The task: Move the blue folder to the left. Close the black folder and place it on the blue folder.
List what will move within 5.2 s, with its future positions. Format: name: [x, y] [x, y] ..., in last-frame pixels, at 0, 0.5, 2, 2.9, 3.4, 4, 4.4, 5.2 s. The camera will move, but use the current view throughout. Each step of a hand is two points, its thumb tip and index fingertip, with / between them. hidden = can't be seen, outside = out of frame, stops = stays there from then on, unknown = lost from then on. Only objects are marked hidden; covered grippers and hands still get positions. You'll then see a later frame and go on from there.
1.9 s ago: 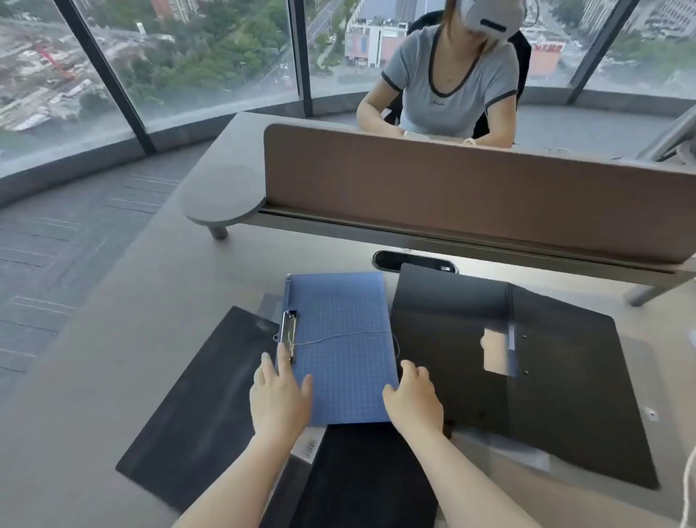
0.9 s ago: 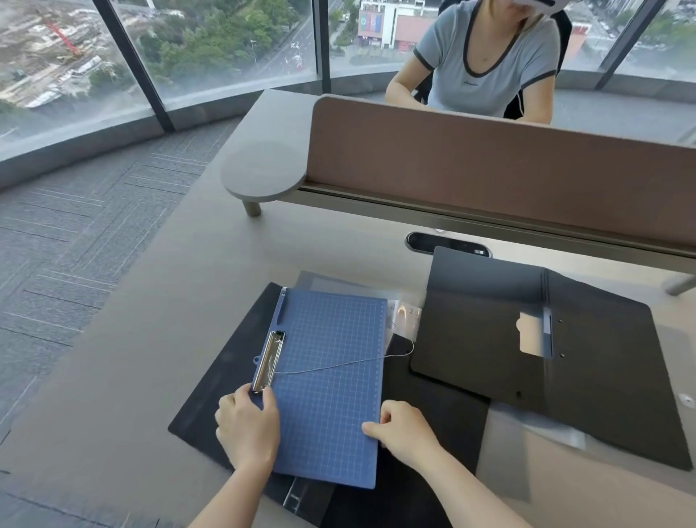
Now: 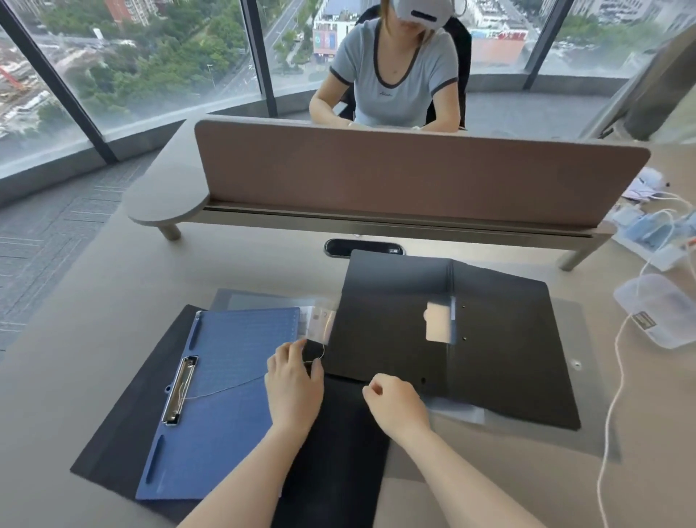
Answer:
plain black folder: [451, 332] [451, 332] [465, 326] [426, 333] [331, 334] [236, 406] [237, 407] [274, 392]
left hand: [315, 360]/[304, 342] [425, 349]/[415, 331] [478, 326]/[467, 332] [411, 315]/[420, 314] [271, 334]/[270, 309] [179, 393]/[177, 382] [180, 398]/[175, 389] [224, 362]/[215, 363]
right hand: [369, 385]/[375, 404] [456, 353]/[451, 337] [531, 341]/[542, 339] [436, 322]/[447, 316] [384, 339]/[386, 325] [290, 388]/[292, 385] [292, 387]/[294, 370] [335, 375]/[331, 362]

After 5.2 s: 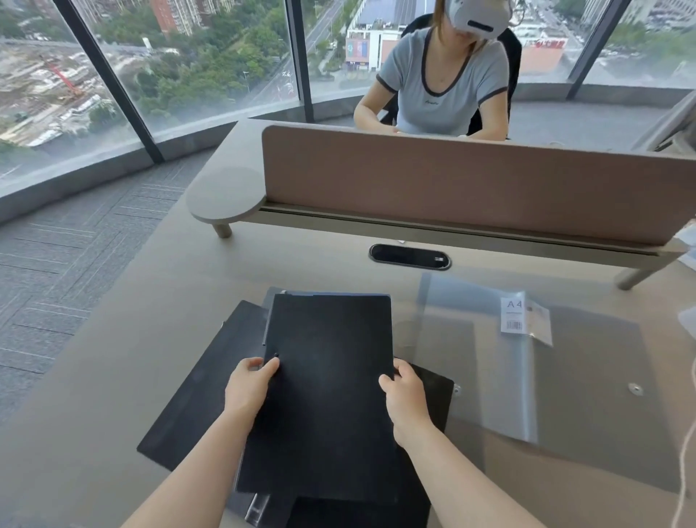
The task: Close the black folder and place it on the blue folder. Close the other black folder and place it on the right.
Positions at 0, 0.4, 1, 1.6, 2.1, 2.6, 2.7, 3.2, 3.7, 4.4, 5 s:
plain black folder: [324, 392] [419, 390] [519, 414] [523, 419] [518, 397] stops
black folder with gray spine label: [207, 403] [207, 403] [207, 403] [207, 403] [207, 403] [207, 403] [207, 403] [303, 417] [290, 394] [298, 321] [400, 373]
left hand: [276, 358]/[265, 359] [358, 357]/[349, 354] [445, 377]/[427, 369] [447, 378]/[433, 373] [378, 362]/[369, 349] [327, 380]/[301, 352] [326, 381]/[297, 354] [317, 373]/[284, 350] [291, 316]/[265, 282] [247, 250]/[250, 249] [335, 280]/[340, 289]
right hand: [384, 380]/[380, 366] [470, 377]/[459, 365] [566, 416]/[551, 401] [562, 414]/[561, 410] [453, 362]/[445, 342] [375, 365]/[376, 336] [373, 362]/[375, 333] [358, 343]/[358, 342] [321, 283]/[316, 288] [370, 244]/[394, 217] [459, 307]/[460, 296]

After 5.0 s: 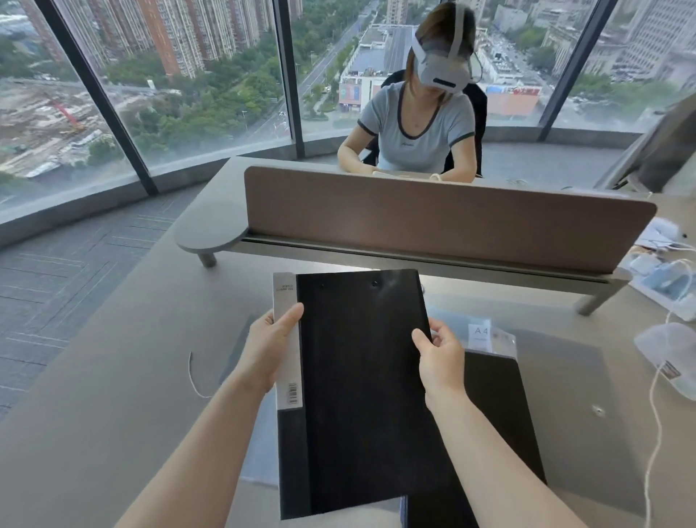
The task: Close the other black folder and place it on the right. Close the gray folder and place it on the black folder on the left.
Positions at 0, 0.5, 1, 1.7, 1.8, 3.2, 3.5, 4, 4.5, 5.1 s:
black folder with gray spine label: [359, 392] [438, 433] [474, 444] [474, 451] [482, 459] [497, 426] stops
translucent gray folder: [261, 441] [261, 441] [261, 441] [261, 441] [261, 441] [261, 441] [261, 441] [300, 322] [258, 323] [212, 336]
left hand: [303, 305]/[308, 313] [378, 387]/[383, 368] [420, 393]/[414, 370] [424, 393]/[417, 390] [428, 400]/[424, 398] [339, 385]/[311, 356] [338, 386]/[306, 357] [339, 378]/[307, 349] [315, 350]/[295, 328] [256, 298]/[255, 306]
right hand: [419, 330]/[420, 320] [493, 387]/[492, 378] [532, 415]/[518, 401] [527, 421]/[518, 409] [534, 426]/[523, 412] [356, 354]/[358, 328] [344, 342]/[349, 318] [343, 318]/[339, 308] [308, 295]/[302, 283] [327, 304]/[337, 273]

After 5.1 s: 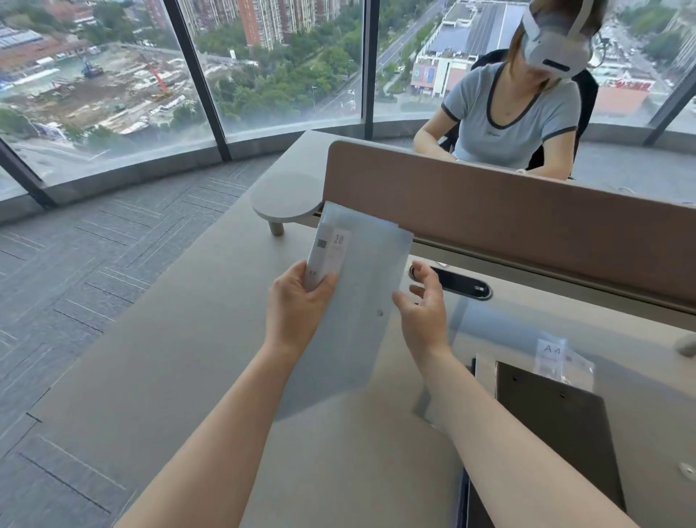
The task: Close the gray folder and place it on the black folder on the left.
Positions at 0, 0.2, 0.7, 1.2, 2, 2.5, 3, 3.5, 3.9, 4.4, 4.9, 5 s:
translucent gray folder: [343, 310] [349, 305] [343, 371] [327, 420] [327, 420] [325, 422] [322, 423] [324, 421] [324, 422] [324, 421] [319, 428] [325, 422]
left hand: [334, 273]/[330, 281] [321, 264]/[320, 261] [294, 317]/[294, 317] [287, 378]/[283, 373] [348, 413]/[338, 372] [347, 415]/[338, 374] [345, 416]/[337, 376] [347, 417]/[337, 374] [346, 417]/[338, 374] [293, 398]/[254, 384] [283, 381]/[271, 387] [287, 372]/[274, 378]
right hand: [398, 290]/[412, 261] [410, 297]/[431, 275] [401, 358]/[401, 362] [382, 415]/[388, 422] [404, 425]/[407, 428] [374, 385]/[374, 393] [357, 407]/[361, 413] [382, 396]/[388, 408] [364, 387]/[370, 394] [394, 399]/[393, 398] [381, 407]/[387, 404] [385, 396]/[392, 397]

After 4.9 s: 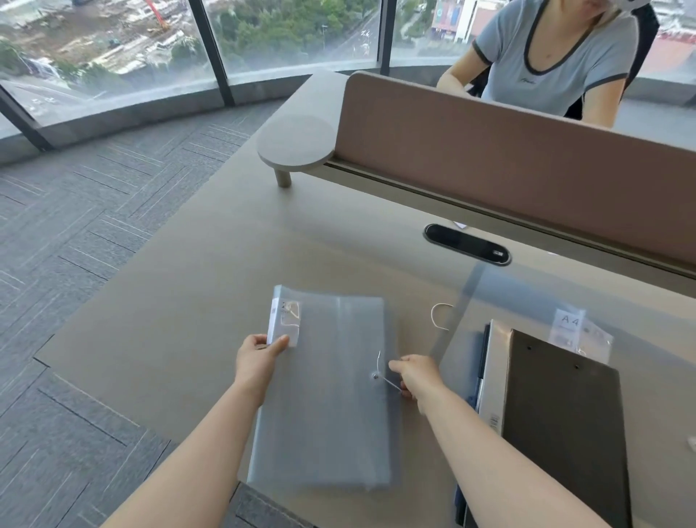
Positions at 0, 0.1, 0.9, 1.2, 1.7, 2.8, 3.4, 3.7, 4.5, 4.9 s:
black folder with gray spine label: [552, 427] [552, 427] [552, 427] [552, 427] [552, 427] [593, 519] [428, 436] [392, 422] [380, 421] [380, 358]
translucent gray folder: [326, 386] [332, 381] [528, 412] [555, 441] [547, 445] [517, 430] [366, 374] [330, 366] [319, 363] [320, 353]
left hand: [290, 338]/[277, 343] [294, 329]/[281, 335] [476, 352]/[480, 354] [509, 376]/[491, 390] [501, 381]/[476, 374] [485, 371]/[470, 381] [336, 332]/[333, 336] [304, 324]/[304, 330] [294, 320]/[291, 329] [325, 304]/[309, 284]
right hand: [389, 368]/[395, 366] [394, 358]/[401, 359] [594, 405]/[590, 402] [620, 439]/[613, 438] [618, 450]/[617, 450] [588, 427]/[589, 431] [433, 372]/[440, 379] [402, 366]/[415, 367] [388, 357]/[395, 359] [421, 349]/[416, 353]

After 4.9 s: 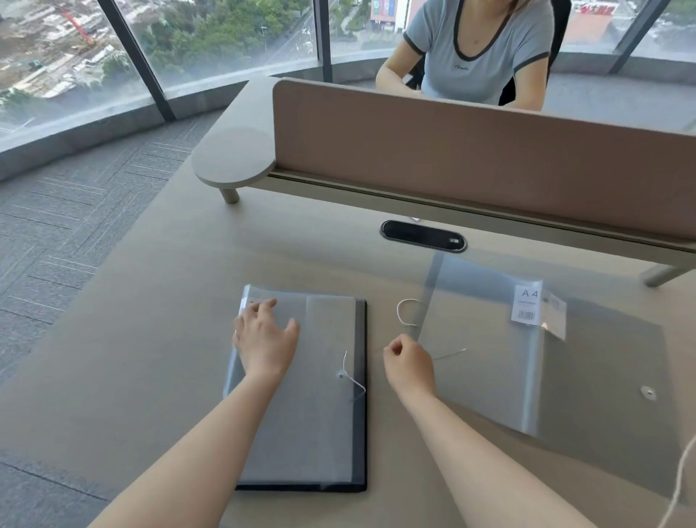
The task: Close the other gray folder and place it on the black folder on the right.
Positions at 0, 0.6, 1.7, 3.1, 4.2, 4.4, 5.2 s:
translucent gray folder: [536, 365] [536, 365] [539, 352] [504, 316] [430, 399] [430, 398] [428, 393]
left hand: [289, 321]/[270, 303] [473, 349]/[470, 335] [536, 338]/[512, 311] [490, 260]/[494, 254] [395, 373]/[371, 325] [399, 381]/[395, 331] [431, 407]/[437, 360]
right hand: [393, 350]/[389, 354] [544, 334]/[530, 323] [562, 273]/[551, 268] [565, 284]/[569, 273] [488, 398]/[508, 417] [486, 398]/[508, 418] [489, 379]/[485, 392]

